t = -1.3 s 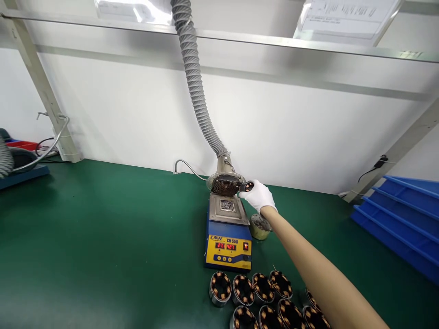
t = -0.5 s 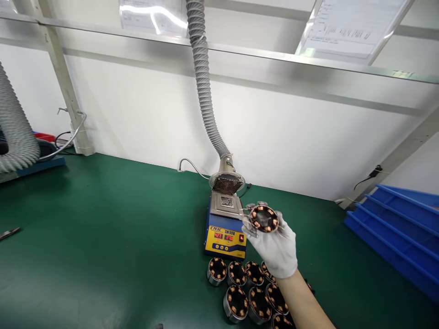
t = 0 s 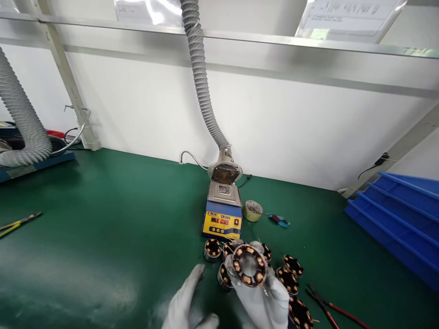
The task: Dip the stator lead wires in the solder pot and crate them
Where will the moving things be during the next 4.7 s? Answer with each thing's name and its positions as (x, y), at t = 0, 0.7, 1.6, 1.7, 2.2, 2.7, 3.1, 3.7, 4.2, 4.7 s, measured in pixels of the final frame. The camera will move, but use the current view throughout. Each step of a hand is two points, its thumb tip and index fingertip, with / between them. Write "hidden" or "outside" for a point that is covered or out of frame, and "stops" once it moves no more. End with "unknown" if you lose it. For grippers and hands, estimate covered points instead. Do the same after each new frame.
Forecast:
copper-wound motor stator: (249, 266) outside outside outside outside outside outside outside hidden hidden
red-handled cutting pliers: (329, 309) (331, 314) outside outside outside outside outside outside outside outside
right hand: (272, 268)/(256, 246) (327, 305)/(334, 300) outside outside (254, 323)/outside outside outside outside unknown

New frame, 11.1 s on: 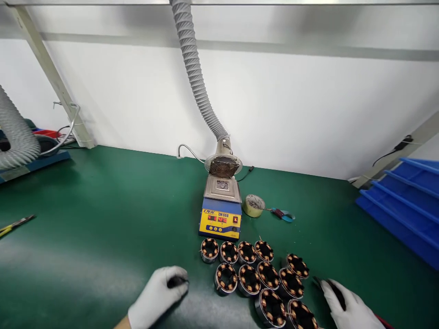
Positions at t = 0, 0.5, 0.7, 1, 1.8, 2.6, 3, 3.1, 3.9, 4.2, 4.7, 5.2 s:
red-handled cutting pliers: (336, 294) (327, 292) (322, 291) stops
thin metal solder scraper: (267, 209) (264, 206) (272, 200) (253, 182) (233, 181) (233, 181) (233, 187) (233, 188) (243, 191) (239, 192) (234, 189) (233, 185)
left hand: (185, 286)/(187, 282) (184, 223)/(175, 232) (185, 225)/(176, 233) (188, 228)/(179, 233) stops
right hand: (327, 286)/(325, 282) (260, 203)/(262, 208) (271, 197)/(273, 203) (259, 186)/(263, 189) (235, 181)/(238, 182) (235, 182)/(239, 183) (236, 186)/(238, 187) (236, 187)/(238, 188) (247, 192)/(245, 191) (242, 194)/(240, 194) (236, 189)/(234, 189) (236, 186)/(232, 186)

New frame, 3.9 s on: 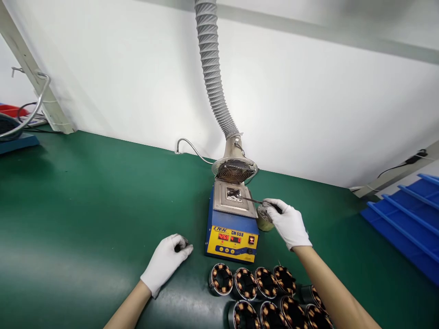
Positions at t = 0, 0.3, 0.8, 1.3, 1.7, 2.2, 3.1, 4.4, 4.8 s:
thin metal solder scraper: (259, 203) (255, 205) (249, 200) (251, 197) (245, 193) (241, 195) (233, 219) (270, 227) (282, 222)
left hand: (190, 245)/(180, 253) (191, 245)/(182, 254) (190, 245)/(181, 253) (190, 245)/(182, 254) (190, 245)/(182, 253) (189, 246)/(182, 253) (191, 246)/(181, 254) (193, 246)/(182, 255) (195, 248)/(189, 255)
right hand: (267, 206)/(262, 203) (261, 209)/(256, 207) (253, 202)/(249, 200) (256, 200)/(249, 199) (248, 195)/(244, 194) (247, 196)/(242, 196) (245, 238)/(234, 229) (274, 236)/(269, 225) (282, 213)/(279, 213)

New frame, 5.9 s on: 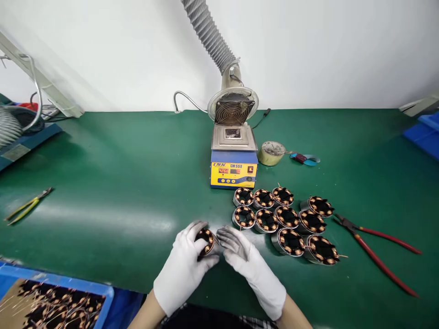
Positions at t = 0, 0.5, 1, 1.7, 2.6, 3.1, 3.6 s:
copper-wound motor stator: (206, 244) (221, 250) (225, 248) (234, 249) (229, 251) (220, 253) (220, 254)
left hand: (208, 254)/(212, 248) (223, 256)/(225, 239) (231, 257)/(230, 231) (228, 270)/(235, 235) (198, 219)/(200, 217) (195, 214)/(196, 209) (217, 232)/(213, 230)
right hand: (223, 249)/(218, 227) (229, 246)/(217, 237) (232, 240)/(223, 239) (239, 234)/(226, 236) (219, 261)/(226, 232) (209, 254)/(218, 244) (208, 257)/(223, 233)

